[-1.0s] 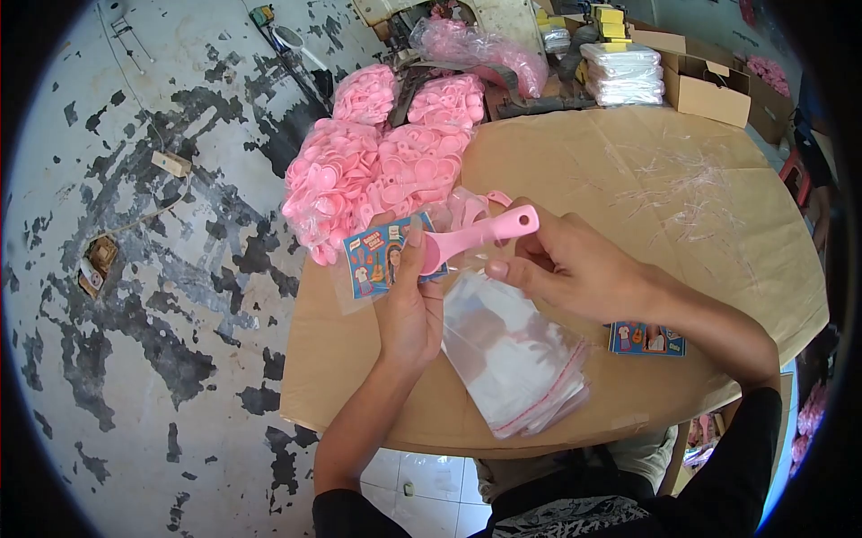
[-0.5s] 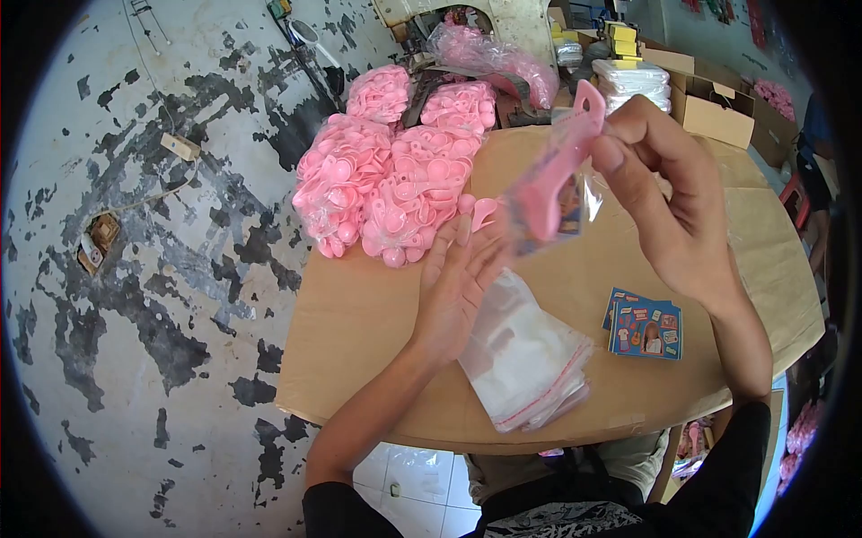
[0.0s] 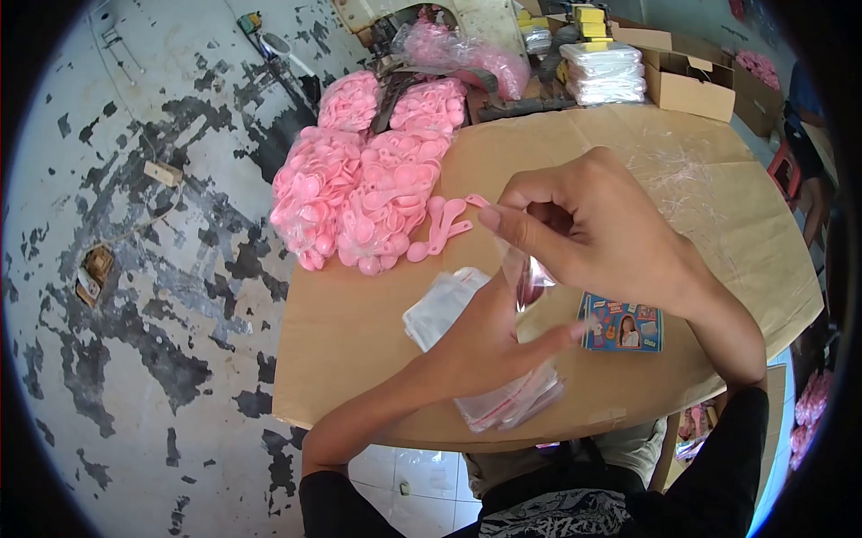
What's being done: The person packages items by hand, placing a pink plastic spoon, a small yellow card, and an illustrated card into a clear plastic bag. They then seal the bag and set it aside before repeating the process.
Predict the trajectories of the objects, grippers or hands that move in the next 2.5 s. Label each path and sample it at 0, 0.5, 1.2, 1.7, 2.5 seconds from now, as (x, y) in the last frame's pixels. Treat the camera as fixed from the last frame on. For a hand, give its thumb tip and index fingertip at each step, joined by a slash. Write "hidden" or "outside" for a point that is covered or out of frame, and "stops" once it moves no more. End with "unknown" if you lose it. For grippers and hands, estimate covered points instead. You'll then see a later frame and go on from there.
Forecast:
clear plastic bag with card: (528, 280) (538, 295) (514, 310) (475, 309) (483, 252)
pink plastic spoon: (520, 244) (547, 286) (522, 296) (497, 295) (484, 247)
left hand: (578, 321)/(557, 234) (507, 264)/(527, 252) (496, 255)/(518, 242) (497, 260)/(509, 251) (453, 202)/(481, 195)
right hand: (498, 217)/(520, 221) (537, 240)/(521, 216) (523, 235)/(517, 213) (524, 242)/(531, 228) (632, 140)/(609, 127)

